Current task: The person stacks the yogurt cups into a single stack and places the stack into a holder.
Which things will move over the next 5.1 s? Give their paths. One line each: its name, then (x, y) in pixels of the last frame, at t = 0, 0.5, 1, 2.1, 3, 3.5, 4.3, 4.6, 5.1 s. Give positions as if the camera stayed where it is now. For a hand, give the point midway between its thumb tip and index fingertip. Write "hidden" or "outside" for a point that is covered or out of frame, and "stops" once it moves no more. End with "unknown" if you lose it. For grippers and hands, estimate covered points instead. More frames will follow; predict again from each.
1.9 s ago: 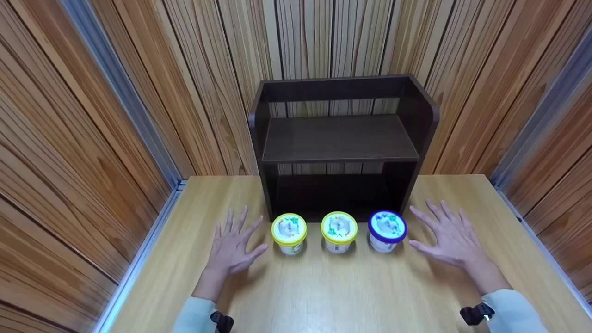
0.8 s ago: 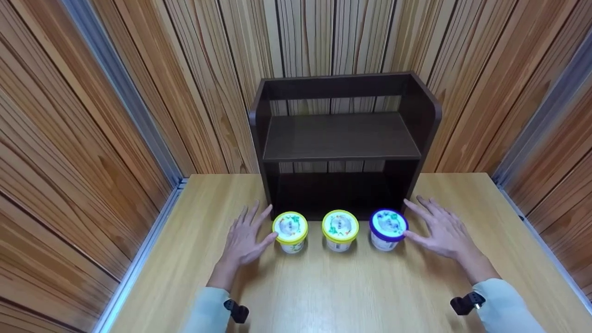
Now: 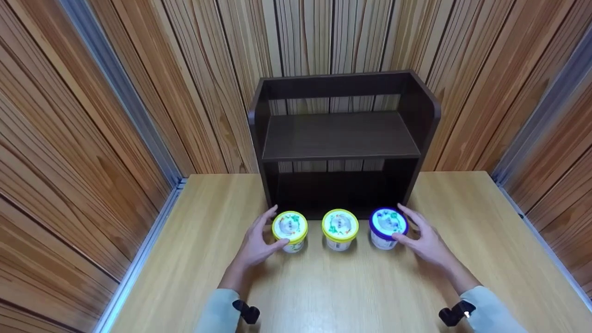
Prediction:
yogurt cup with blue lid: (388, 228) (387, 228) (386, 228) (386, 223) (380, 209) (370, 206) (353, 202) (343, 204) (331, 204)
right hand: (400, 221) (394, 223) (393, 224) (392, 219) (388, 208) (378, 205) (360, 201) (351, 202) (337, 203)

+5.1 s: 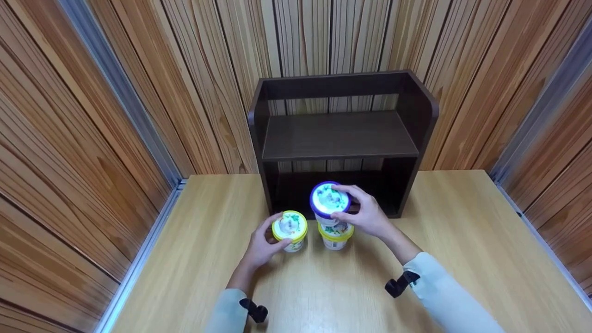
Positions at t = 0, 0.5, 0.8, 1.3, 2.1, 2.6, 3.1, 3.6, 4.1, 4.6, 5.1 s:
yogurt cup with blue lid: (330, 203) (318, 204) (311, 204) (300, 207) (292, 212) stops
right hand: (336, 202) (324, 203) (317, 203) (307, 205) (298, 210) (293, 212) (294, 210) (301, 208) (315, 204) (331, 203) (340, 204)

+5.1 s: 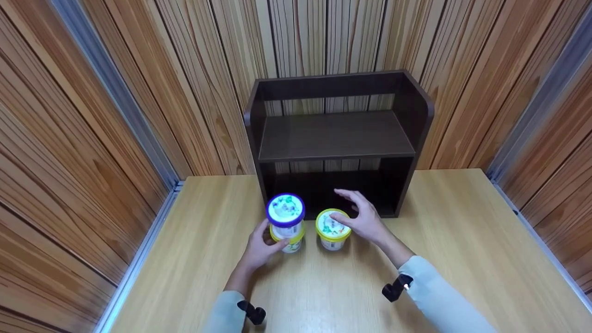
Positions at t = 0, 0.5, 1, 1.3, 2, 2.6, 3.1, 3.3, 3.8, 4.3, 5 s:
yogurt cup with yellow lid: (333, 229) (333, 229) (334, 229) (334, 229) (334, 230) (335, 224) (336, 219) (337, 217) (339, 210) (338, 200) (331, 190)
right hand: (337, 204) (337, 216) (335, 225) (335, 227) (335, 231) (337, 224) (338, 219) (339, 217) (342, 210) (341, 199) (333, 189)

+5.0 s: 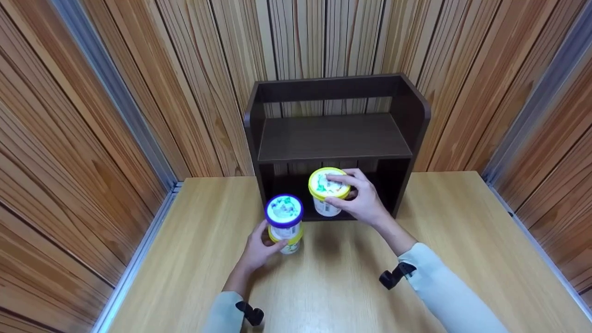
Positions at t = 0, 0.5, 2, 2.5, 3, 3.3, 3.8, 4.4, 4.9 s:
yogurt cup with yellow lid: (329, 191) (320, 186) (285, 192) stops
right hand: (332, 190) (322, 186) (286, 191) (285, 193) (283, 195) (283, 195) (286, 191) (301, 187) (314, 189)

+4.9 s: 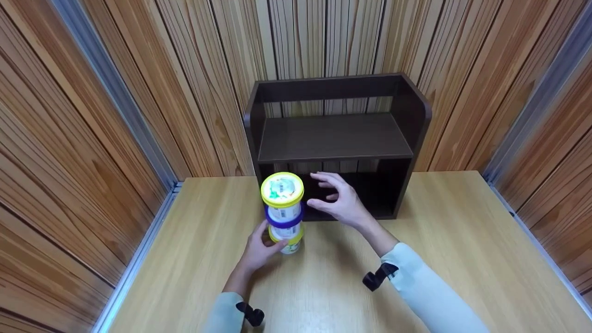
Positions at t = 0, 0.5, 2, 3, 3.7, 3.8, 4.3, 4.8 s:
left hand: (286, 228) (287, 227) (287, 227) (287, 228) (287, 228) (287, 228) (283, 226) (263, 207)
right hand: (314, 189) (317, 198) (308, 224) (300, 228) stops

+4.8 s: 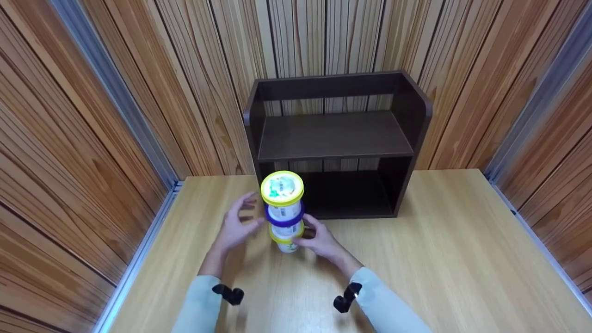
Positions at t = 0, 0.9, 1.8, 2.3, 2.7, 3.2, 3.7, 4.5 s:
yogurt cup with blue lid: (285, 216) (285, 216) (285, 216) (285, 217) (287, 217) (292, 217) (300, 215) (310, 202)
yogurt cup with yellow lid: (283, 194) (283, 194) (283, 194) (283, 195) (285, 195) (290, 194) (297, 191) (308, 174)
yogurt cup with yellow lid: (288, 240) (288, 239) (288, 240) (287, 240) (289, 240) (294, 240) (302, 238) (312, 227)
left hand: (264, 206) (251, 147) (258, 126) stops
right hand: (299, 227) (298, 228) (298, 227) (298, 228) (300, 228) (304, 228) (313, 226) (322, 216)

